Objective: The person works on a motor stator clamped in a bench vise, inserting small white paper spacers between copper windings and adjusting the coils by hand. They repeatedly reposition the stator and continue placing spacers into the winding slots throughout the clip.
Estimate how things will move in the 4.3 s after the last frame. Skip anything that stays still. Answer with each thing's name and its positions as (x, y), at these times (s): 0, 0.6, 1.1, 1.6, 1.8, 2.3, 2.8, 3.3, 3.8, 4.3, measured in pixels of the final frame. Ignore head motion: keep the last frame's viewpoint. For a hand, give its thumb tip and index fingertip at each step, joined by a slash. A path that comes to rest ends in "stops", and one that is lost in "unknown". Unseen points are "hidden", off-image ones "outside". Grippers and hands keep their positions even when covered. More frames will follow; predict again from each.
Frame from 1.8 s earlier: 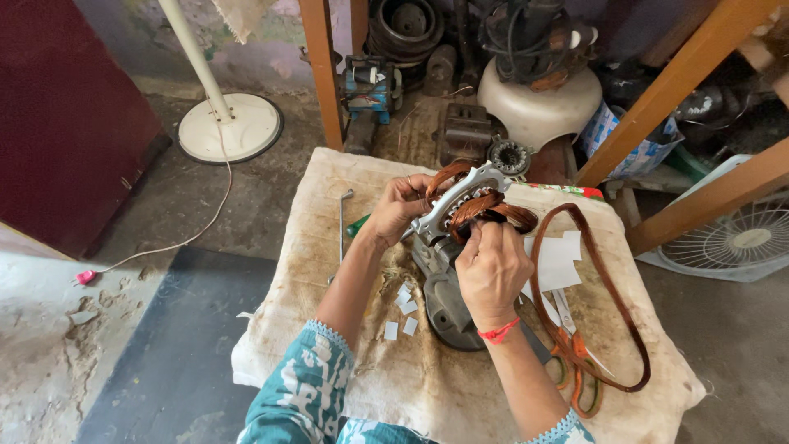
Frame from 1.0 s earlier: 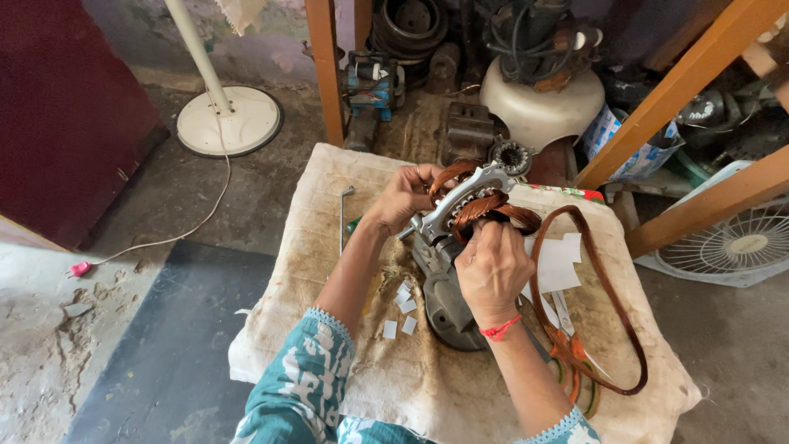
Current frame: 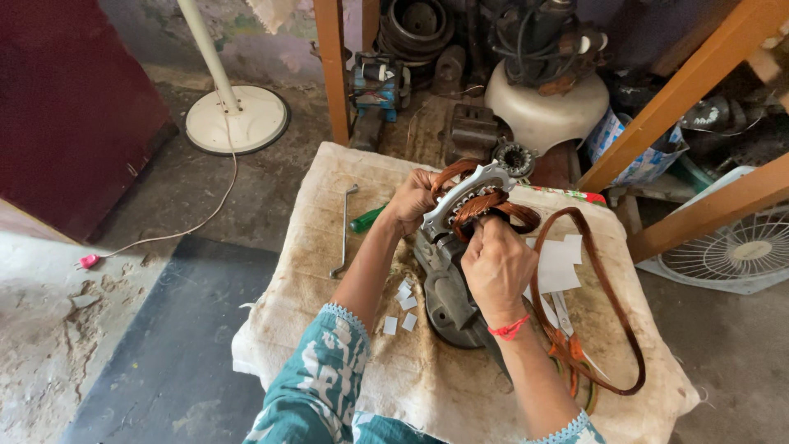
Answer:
yellow-handled screwdriver: hidden hidden (354, 307) (249, 420) hidden hidden hidden (233, 423) stops
left hand: (447, 205)/(455, 192) (444, 206)/(457, 188) (363, 250)/(362, 242) (276, 341)/(281, 321) (271, 349)/(257, 310) (435, 208)/(442, 186) (429, 209)/(450, 191) (433, 210)/(448, 191) (429, 212)/(448, 194) (421, 195)/(426, 179)
right hand: (478, 226)/(483, 231) (479, 224)/(481, 227) (481, 232)/(478, 227) (482, 227)/(483, 228) (484, 228)/(484, 228) (486, 223)/(489, 224) (485, 220)/(489, 229) (479, 242)/(482, 222) (478, 244)/(479, 223) (486, 267)/(486, 240)

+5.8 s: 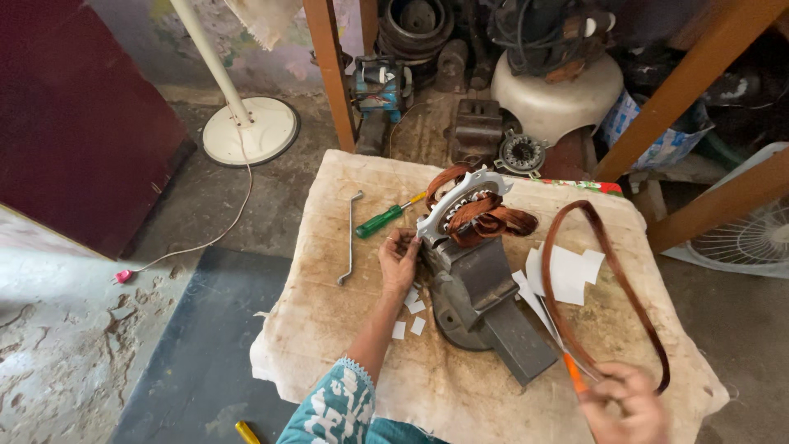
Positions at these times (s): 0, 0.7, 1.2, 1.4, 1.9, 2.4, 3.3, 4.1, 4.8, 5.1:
motor stator with copper windings: (467, 208) (467, 208) (467, 208) (467, 208) (466, 206) (458, 201) stops
left hand: (417, 239)/(416, 236) (418, 237)/(417, 234) (418, 239)/(418, 237) (418, 240)/(417, 238) (417, 240)/(417, 237) (418, 239)/(418, 238) (425, 216)/(447, 182) (426, 209)/(449, 189) (438, 201)/(449, 190) (441, 204)/(451, 187)
right hand: (591, 400)/(600, 378) (646, 397)/(661, 389) (569, 351)/(598, 332) (513, 249)/(613, 199) (474, 222)/(507, 164) (479, 226)/(491, 160) (481, 227)/(491, 167) (480, 222)/(489, 169) (482, 219)/(489, 168) (486, 219)/(490, 168)

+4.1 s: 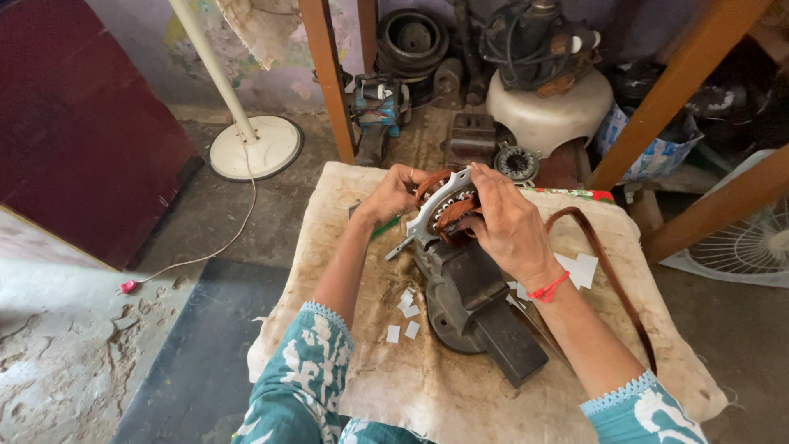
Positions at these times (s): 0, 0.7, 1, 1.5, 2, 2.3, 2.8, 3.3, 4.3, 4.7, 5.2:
left hand: (420, 211)/(441, 192) (432, 204)/(442, 194) (434, 207)/(444, 190) (442, 203)/(444, 188) (434, 210)/(449, 188) (439, 206)/(452, 177) (428, 221)/(450, 186) (425, 219)/(450, 187) (446, 201)/(441, 196) (444, 197)/(438, 196) (436, 203)/(441, 192)
right hand: (469, 221)/(473, 168) (470, 217)/(474, 168) (475, 218)/(474, 167) (474, 219)/(475, 172) (499, 240)/(550, 197) (470, 256)/(462, 232) (473, 253)/(464, 226) (471, 253)/(465, 230) (469, 220)/(476, 164) (474, 217)/(477, 164) (471, 224)/(505, 170)

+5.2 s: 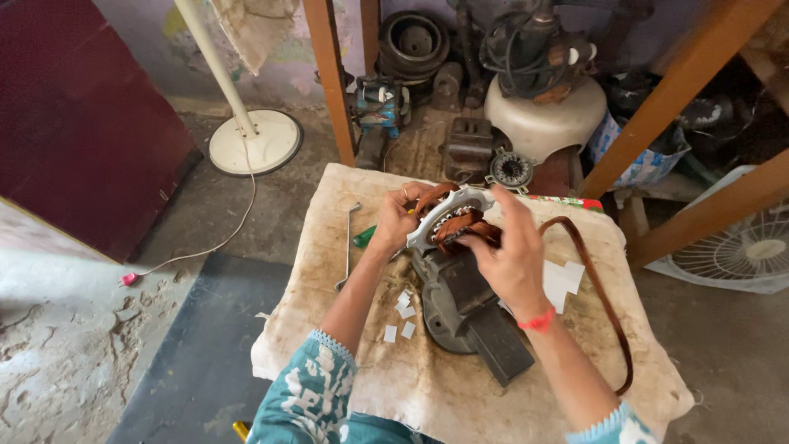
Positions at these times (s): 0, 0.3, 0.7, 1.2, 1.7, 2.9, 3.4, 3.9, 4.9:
left hand: (432, 211)/(437, 201) (431, 218)/(438, 206) (421, 223)/(440, 208) (434, 209)/(442, 198) (394, 216)/(397, 211) (411, 216)/(411, 233) (431, 220)/(429, 229) (422, 227)/(421, 235) (377, 214)/(382, 211)
right hand: (464, 236)/(496, 189) (487, 247)/(543, 195) (484, 241)/(496, 220) (481, 237)/(487, 207) (467, 293)/(482, 286) (468, 198)/(457, 202) (464, 198)/(454, 204) (467, 194)/(456, 201) (478, 241)/(470, 252)

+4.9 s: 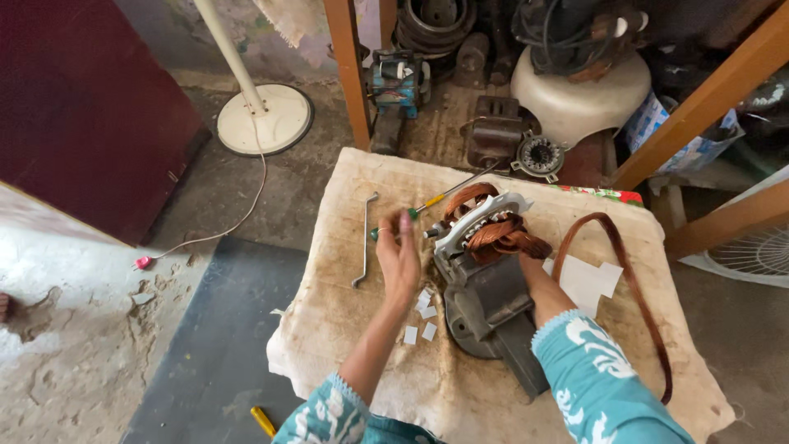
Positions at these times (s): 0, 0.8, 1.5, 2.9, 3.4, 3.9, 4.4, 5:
motor stator with copper windings: (485, 223) (486, 236) (470, 244) (480, 239) (499, 234) (499, 257) (500, 220) (477, 226)
metal vise handle: (433, 232) (422, 243) (426, 209) (434, 232) (434, 232) (434, 232) (434, 232) hidden
left hand: (405, 216)/(408, 212) (418, 231)/(413, 238) (444, 214)/(435, 212) (447, 257)/(438, 266) (522, 186)/(499, 173) (525, 212)/(519, 190) (508, 161)/(476, 152) (484, 153)/(446, 163)
right hand: (506, 242)/(495, 252) (512, 246)/(500, 257) (549, 217)/(530, 193) (517, 210)/(514, 202) (532, 219)/(521, 212) (552, 242)/(540, 225) (594, 239)/(589, 221) (503, 263)/(485, 261)

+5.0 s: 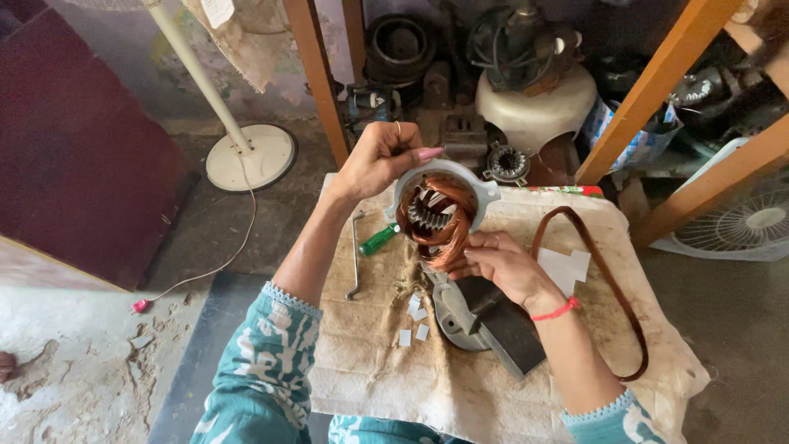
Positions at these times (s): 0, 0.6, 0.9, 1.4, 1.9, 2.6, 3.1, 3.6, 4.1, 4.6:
motor stator with copper windings: (438, 213) (448, 236) (449, 240) (450, 240) (447, 245) (454, 196) (451, 206) (445, 212) (447, 217) (453, 224)
left hand: (436, 152)/(406, 164) (471, 193)/(458, 183) (476, 199)/(471, 181) (476, 192)/(482, 179) (462, 197)/(459, 187) (426, 175)/(419, 175) (447, 166)/(439, 165) (431, 169)/(428, 176) (436, 177)/(428, 183) (439, 190)/(434, 189)
right hand: (473, 251)/(457, 252) (516, 183)/(501, 178) (514, 245)/(512, 243) (492, 224)/(495, 192) (469, 209)/(467, 198) (488, 165)/(485, 161) (489, 190)/(488, 189) (460, 267)/(472, 241) (443, 259)/(463, 247) (465, 268)/(473, 266)

